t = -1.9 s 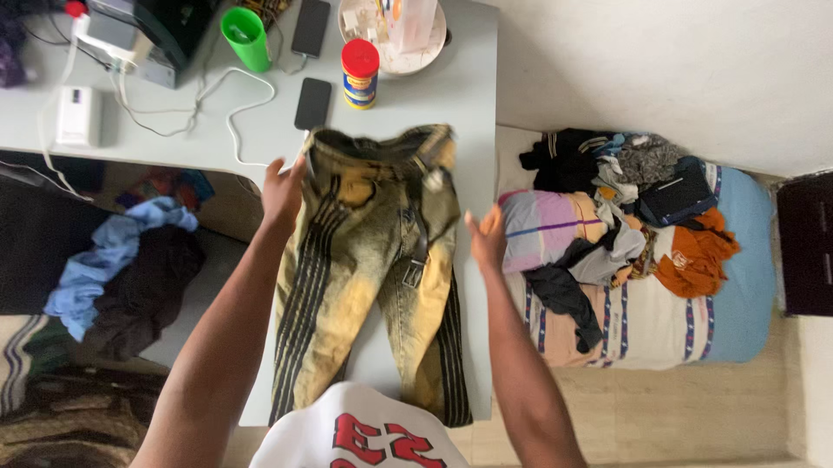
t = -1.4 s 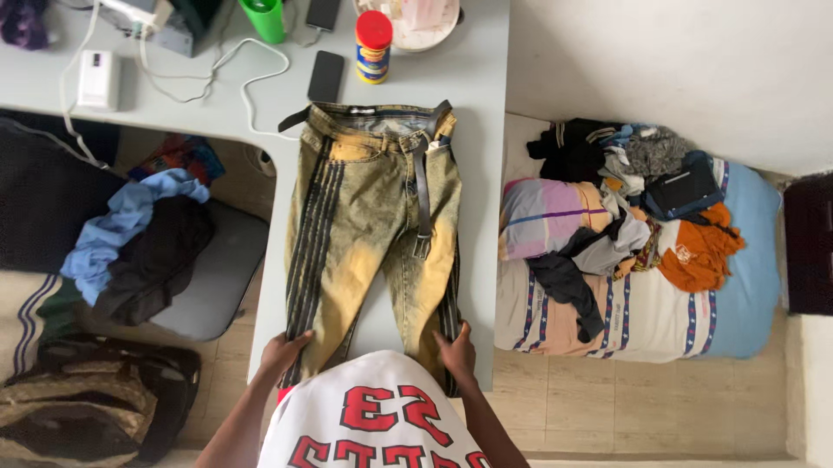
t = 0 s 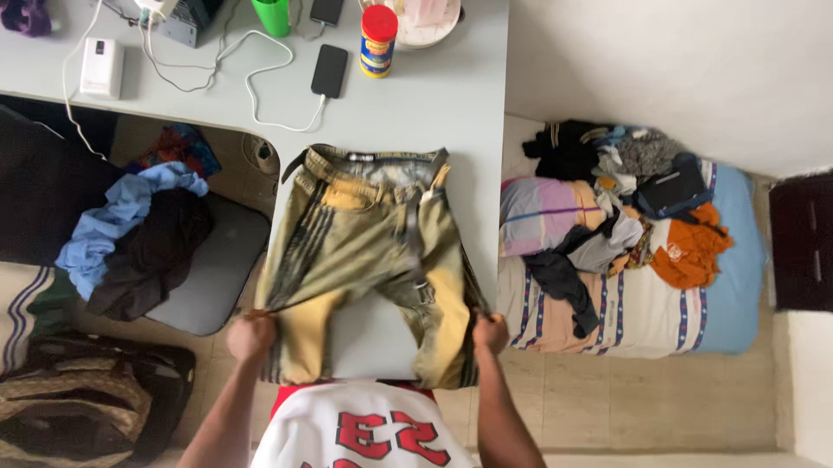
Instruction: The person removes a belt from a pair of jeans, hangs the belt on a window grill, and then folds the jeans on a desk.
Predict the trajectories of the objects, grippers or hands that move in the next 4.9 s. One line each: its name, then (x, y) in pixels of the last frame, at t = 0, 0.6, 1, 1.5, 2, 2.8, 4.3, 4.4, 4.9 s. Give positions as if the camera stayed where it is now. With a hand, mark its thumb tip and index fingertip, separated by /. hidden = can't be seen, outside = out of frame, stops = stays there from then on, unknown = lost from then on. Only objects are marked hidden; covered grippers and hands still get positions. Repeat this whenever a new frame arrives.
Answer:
faded yellow-green jeans with black side stripes: (374, 254) (366, 256) (366, 246) (377, 237) (377, 244) (372, 241) (377, 262) (371, 262) (347, 277)
dark belt with metal buckle: (416, 202) (416, 202) (416, 202) (416, 202) (408, 185) (383, 178) (341, 228) (333, 232) (296, 250)
left hand: (266, 311)/(265, 313) (337, 236)/(302, 221) (316, 206)/(310, 212) (293, 193)/(286, 179) (394, 208)/(380, 212) (309, 201)/(304, 213) (355, 224)/(357, 231) (352, 232)/(357, 239) (328, 261)/(338, 264)
right hand: (474, 305)/(485, 312) (456, 242)/(462, 236) (446, 215)/(451, 218) (466, 209)/(478, 207) (413, 204)/(407, 191) (420, 195)/(430, 176) (384, 292)/(387, 287) (378, 276)/(383, 272) (309, 260)/(319, 252)

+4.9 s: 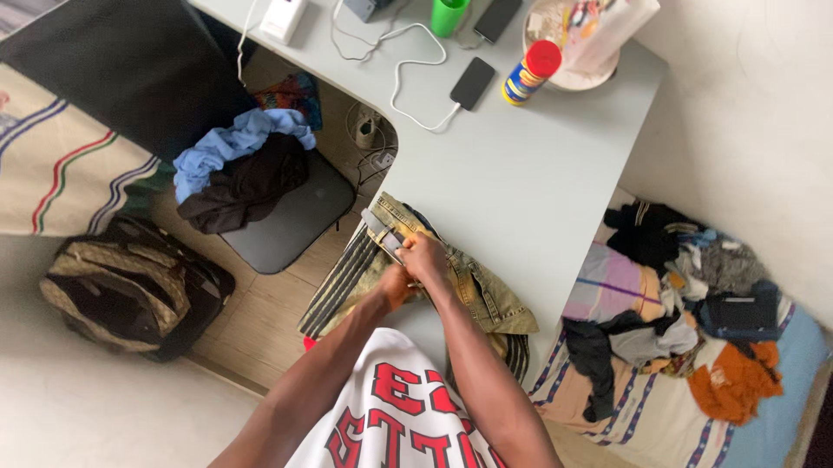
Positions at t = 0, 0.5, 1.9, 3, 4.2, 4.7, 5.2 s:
faded yellow-green jeans with black side stripes: (423, 279) (431, 279) (441, 282) (437, 284) (438, 256) (432, 257) (448, 257)
dark belt with metal buckle: (385, 237) (460, 276) (470, 315) (501, 263) (558, 260) (525, 200) (527, 219)
left hand: (410, 258)/(418, 264) (415, 240)/(422, 241) (440, 229)/(448, 237) (490, 275)/(494, 273) (466, 242)/(462, 241) (447, 247)/(451, 244) (500, 245)/(499, 256)
right hand: (398, 252)/(408, 248) (473, 272)/(471, 267) (467, 368)/(473, 339) (487, 284)/(490, 284) (570, 243)/(570, 226) (514, 275)/(516, 270) (473, 280)/(471, 301)

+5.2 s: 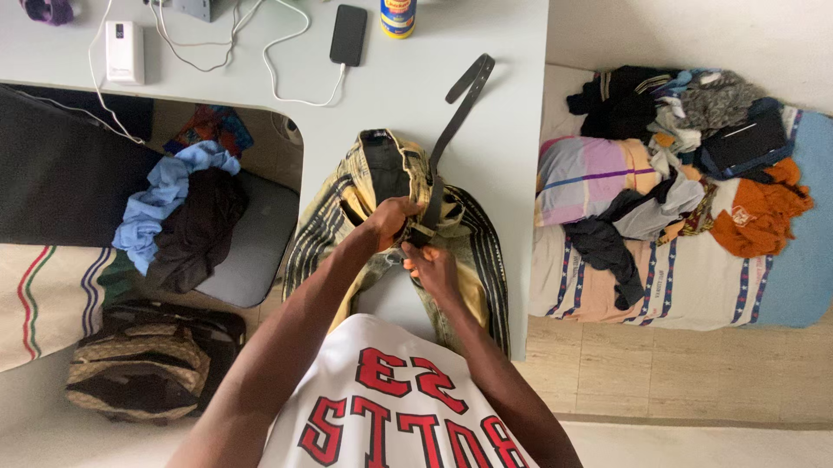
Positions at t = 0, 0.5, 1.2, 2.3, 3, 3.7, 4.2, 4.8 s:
faded yellow-green jeans with black side stripes: (394, 227) (398, 226) (375, 230) (376, 230) (376, 230) (376, 230) (376, 230) hidden
dark belt with metal buckle: (436, 162) (388, 247) (394, 207) (295, 361) (220, 311) outside outside outside
left hand: (418, 201)/(424, 212) (415, 183)/(417, 188) (364, 287)/(371, 297) (263, 418)/(293, 403) (123, 455)/(116, 426) outside outside outside
right hand: (405, 248)/(414, 268) (355, 359)/(356, 348) (388, 238)/(396, 208) (312, 335)/(303, 315) (306, 245)/(321, 244) outside outside outside

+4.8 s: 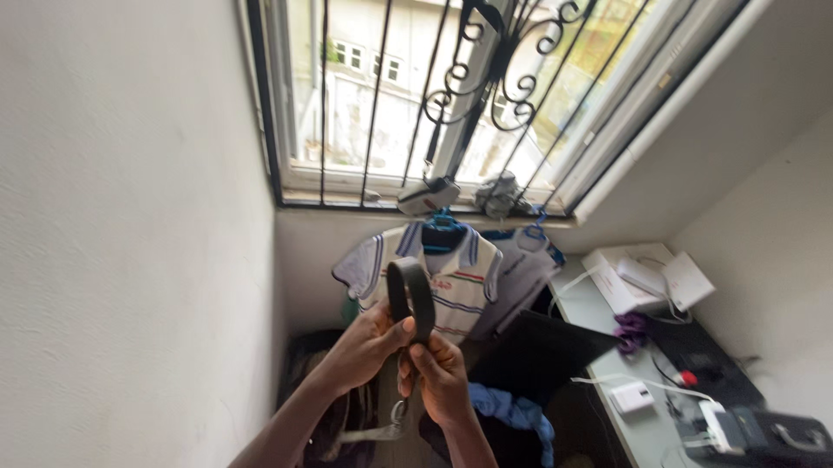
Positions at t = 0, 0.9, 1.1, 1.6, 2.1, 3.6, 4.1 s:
dark belt with metal buckle: (411, 279) (526, 236) (493, 231) (414, 253) (394, 272) (548, 82) (547, 52)
left hand: (409, 321)/(421, 302) (430, 259)/(435, 277) (431, 241)/(435, 249) (360, 227)/(365, 233) (353, 207)/(360, 213) (527, 130)/(525, 120) (504, 27)/(498, 41)
right hand: (418, 341)/(403, 340) (550, 214)/(540, 222) (509, 215)/(498, 222) (448, 268)/(441, 279) (392, 293)/(392, 301) (568, 62)/(558, 54) (571, 68)/(561, 67)

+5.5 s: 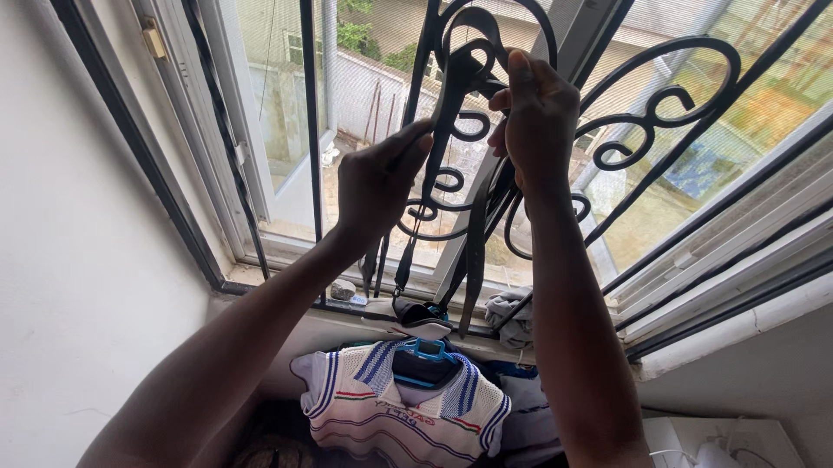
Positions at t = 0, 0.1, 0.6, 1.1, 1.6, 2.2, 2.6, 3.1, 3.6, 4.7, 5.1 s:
dark belt with metal buckle: (479, 26) (481, 28) (470, 41) (464, 42) (476, 61) (473, 174) (383, 298) (360, 369) (369, 389) (454, 379) (471, 359)
left hand: (429, 144)/(427, 121) (427, 155)/(428, 135) (396, 131)/(407, 140) (411, 64)/(417, 97) (420, 210)/(425, 218) (389, 255)/(389, 258) (385, 287)/(391, 284) (359, 331)/(366, 325) (395, 320)/(394, 311) (473, 314)/(480, 365) (503, 295)/(509, 271)
right hand: (519, 61)/(507, 57) (520, 54)/(505, 65) (515, 43)/(504, 85) (518, 61)/(508, 106) (438, 213)/(436, 211) (439, 245)/(437, 241) (421, 272)/(423, 258) (387, 331)/(365, 319) (389, 442)/(390, 388) (470, 345)/(446, 341) (482, 341)/(470, 344)

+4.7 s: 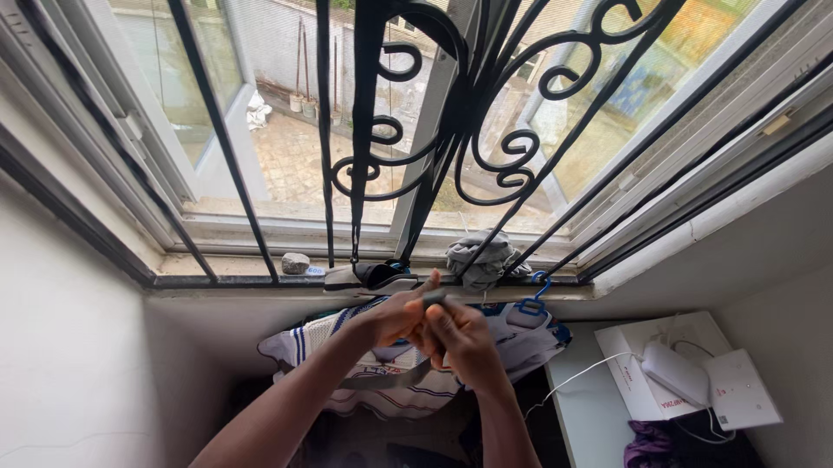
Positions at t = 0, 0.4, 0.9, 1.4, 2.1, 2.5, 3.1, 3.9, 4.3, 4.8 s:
dark belt with metal buckle: (423, 344) (438, 320) (432, 311) (387, 322) (335, 326) (343, 323) (316, 373) (344, 285) (259, 247) (291, 237)
left hand: (434, 275)/(448, 323) (462, 250)/(465, 223) (444, 257)/(442, 236) (408, 253)/(412, 242) (347, 230)/(355, 222) (361, 260)/(361, 228) (466, 280)/(472, 243) (292, 341)/(286, 340) (217, 304)/(213, 297) (248, 289)/(238, 290)
right hand: (434, 310)/(409, 309) (447, 300)/(435, 303) (465, 236)/(455, 231) (417, 219)/(408, 215) (360, 234)/(355, 230) (381, 234)/(374, 229) (470, 268)/(476, 248) (418, 209)/(419, 187) (338, 186)/(350, 151) (343, 163)/(367, 128)

